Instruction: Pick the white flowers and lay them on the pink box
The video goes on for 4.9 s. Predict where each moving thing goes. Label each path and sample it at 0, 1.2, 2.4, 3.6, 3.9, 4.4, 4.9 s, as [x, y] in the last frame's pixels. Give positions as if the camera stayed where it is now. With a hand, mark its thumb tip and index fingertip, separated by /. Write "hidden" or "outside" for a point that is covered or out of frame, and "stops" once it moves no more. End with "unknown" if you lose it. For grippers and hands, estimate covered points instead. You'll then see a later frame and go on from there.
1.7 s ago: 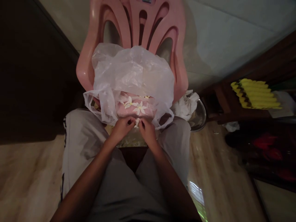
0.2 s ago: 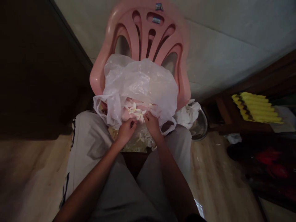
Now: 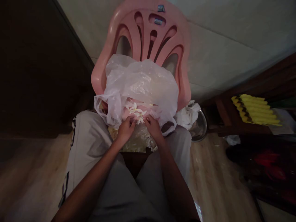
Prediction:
white flower sprig: [134, 109] [134, 109] [135, 107] [145, 113] [148, 115] [143, 124] [139, 124]
left hand: [135, 121]/[135, 117] [140, 124]/[141, 128] [141, 136]/[140, 137] [140, 134]/[139, 135] [135, 123]/[138, 123] [144, 126]/[146, 128] [140, 124]/[140, 128]
right hand: [145, 119]/[144, 121] [146, 123]/[146, 126] [141, 113]/[139, 112] unknown

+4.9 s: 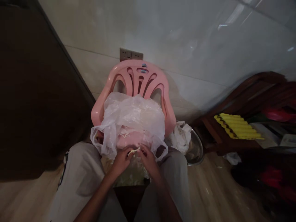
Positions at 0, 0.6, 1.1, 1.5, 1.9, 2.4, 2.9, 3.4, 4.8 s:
white flower sprig: [134, 151] [135, 155] [134, 156] [135, 164] [136, 164] [139, 166] [138, 162] [138, 163] [133, 153]
left hand: [135, 151]/[135, 155] [136, 155]/[139, 157] [138, 156]/[138, 158] [136, 160]/[139, 158] [139, 156]/[138, 162] [142, 159]/[138, 165] [136, 162]/[138, 165] [141, 159]/[140, 165] [135, 149]/[134, 153]
right hand: [138, 150]/[137, 146] [138, 149]/[141, 157] [136, 150]/[134, 152] [134, 153]/[138, 159] [137, 150]/[138, 155] [139, 151]/[142, 157] [136, 153]/[140, 160] [138, 149]/[139, 157] [133, 151]/[134, 157]

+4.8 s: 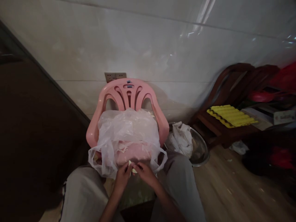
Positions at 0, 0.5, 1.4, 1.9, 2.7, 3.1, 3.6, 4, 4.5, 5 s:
white flower sprig: [132, 166] [131, 163] [129, 163] [130, 163] [132, 166] [132, 166] [129, 168] [132, 166] [129, 164] [125, 165]
left hand: [134, 163]/[135, 167] [134, 163]/[132, 170] [132, 163]/[129, 171] [133, 163]/[131, 169] [137, 165]/[135, 169] [137, 167]/[135, 171] [132, 162]/[132, 172] [134, 161]/[136, 173] [130, 161]/[130, 167] [128, 161]/[129, 170]
right hand: [134, 165]/[135, 171] [135, 164]/[135, 169] [134, 165]/[137, 173] [135, 161]/[139, 170] [137, 160]/[140, 166] [136, 161]/[139, 167] [133, 163]/[132, 165] [136, 160]/[139, 167] [132, 166]/[131, 163] [129, 170]/[129, 174]

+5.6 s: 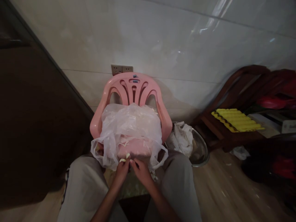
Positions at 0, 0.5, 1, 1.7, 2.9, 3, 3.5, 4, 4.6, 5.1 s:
left hand: [131, 154]/[128, 165] [130, 155]/[129, 165] [130, 156]/[130, 166] [130, 156]/[130, 165] [130, 156]/[130, 164] [130, 156]/[130, 164] [133, 155]/[131, 164] [133, 155]/[134, 164] [134, 156]/[135, 160] [133, 157]/[133, 166]
right hand: [131, 161]/[132, 168] [132, 160]/[132, 169] [131, 161]/[131, 169] [131, 161]/[131, 167] [131, 161]/[130, 167] [131, 161]/[130, 168] [132, 158]/[134, 167] [133, 157]/[135, 165] [133, 160]/[135, 164] [134, 159]/[132, 159]

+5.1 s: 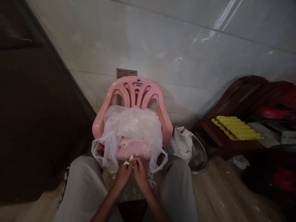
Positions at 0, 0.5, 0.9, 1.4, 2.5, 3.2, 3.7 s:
white flower sprig: [129, 161] [130, 168] [133, 171] [133, 171] [136, 163] stops
right hand: [134, 161]/[132, 162] [129, 166]/[127, 167] [129, 165]/[128, 167] [131, 163]/[130, 167] [137, 157]/[135, 161] [136, 158]/[136, 162] [136, 158]/[135, 164]

